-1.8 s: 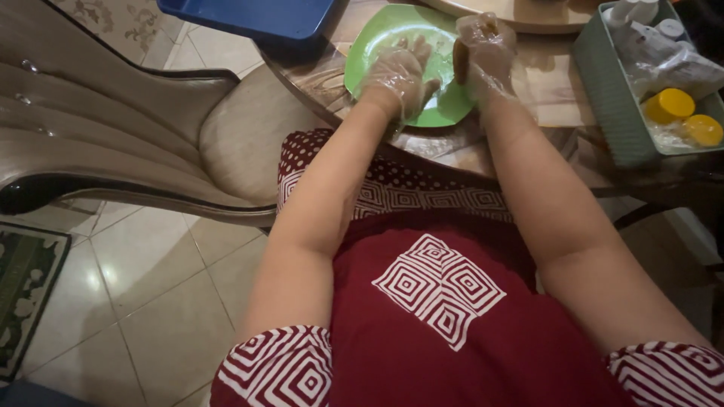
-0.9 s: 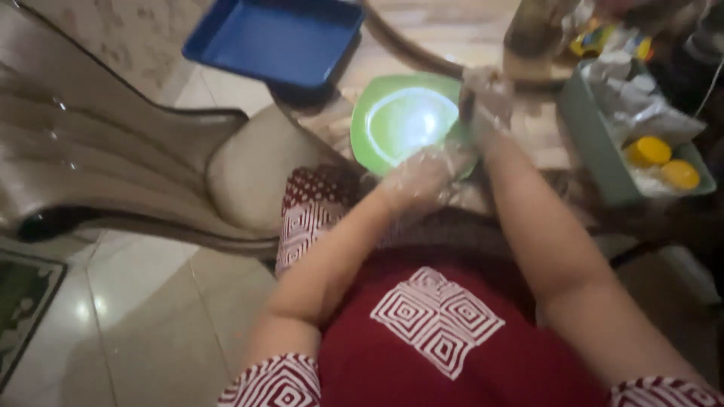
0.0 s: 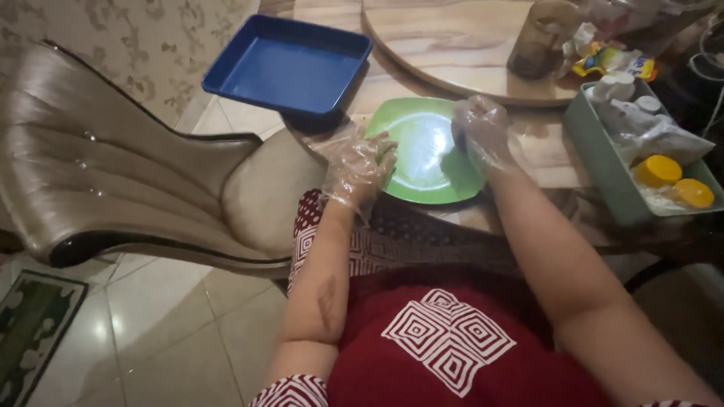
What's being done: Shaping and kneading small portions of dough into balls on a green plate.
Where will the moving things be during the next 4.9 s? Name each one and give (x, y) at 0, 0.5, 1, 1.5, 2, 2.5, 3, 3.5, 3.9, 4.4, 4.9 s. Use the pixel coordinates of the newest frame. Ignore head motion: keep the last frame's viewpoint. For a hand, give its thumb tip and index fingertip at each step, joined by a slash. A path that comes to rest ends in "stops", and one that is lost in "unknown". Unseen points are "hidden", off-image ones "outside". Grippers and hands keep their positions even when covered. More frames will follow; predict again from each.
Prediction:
lump of brown dough: (459, 131) (458, 130) (456, 130) (454, 132) (449, 127) (431, 146) (431, 146) (428, 142) (427, 142) (417, 131) (417, 129)
left hand: (400, 157)/(398, 147) (396, 152)/(395, 141) (395, 155)/(396, 145) (395, 154)/(394, 143) (394, 154)/(395, 142) (396, 154)/(396, 142) (395, 155)/(396, 141) (397, 158)/(396, 147) (397, 158)/(399, 147) (405, 151)/(392, 121) (402, 163)/(399, 138)
right hand: (458, 113)/(458, 113) (456, 110)/(461, 114) (457, 114)/(458, 116) (455, 122)/(459, 125) (443, 105)/(447, 113) (461, 96)/(452, 107) (439, 112)/(437, 108) (406, 163)/(412, 135) (406, 169)/(418, 138) (399, 143)/(415, 138) (403, 133)/(412, 127)

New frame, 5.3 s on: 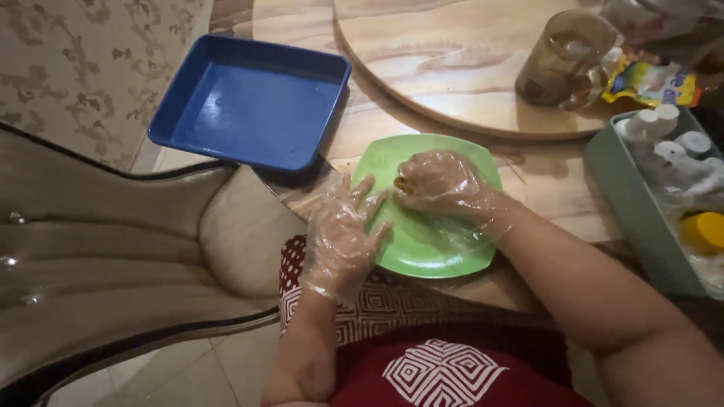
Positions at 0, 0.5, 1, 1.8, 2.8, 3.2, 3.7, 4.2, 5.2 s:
left hand: (396, 222)/(389, 193) (399, 224)/(389, 195) (393, 224)/(388, 191) (386, 224)/(386, 203) (377, 243)/(380, 226) (382, 258)/(382, 228) (384, 264)/(383, 230) (389, 264)/(386, 226) (377, 250)/(387, 231)

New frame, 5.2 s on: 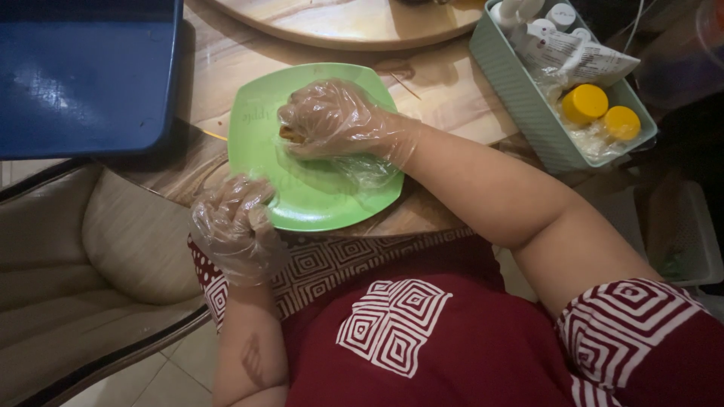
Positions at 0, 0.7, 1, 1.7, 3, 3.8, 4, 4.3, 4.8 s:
left hand: (261, 217)/(274, 190) (256, 210)/(272, 187) (255, 215)/(271, 189) (257, 221)/(269, 189) (262, 196)/(264, 192) (240, 197)/(222, 179) (241, 219)/(218, 199) (260, 255)/(234, 226) (207, 220)/(199, 226)

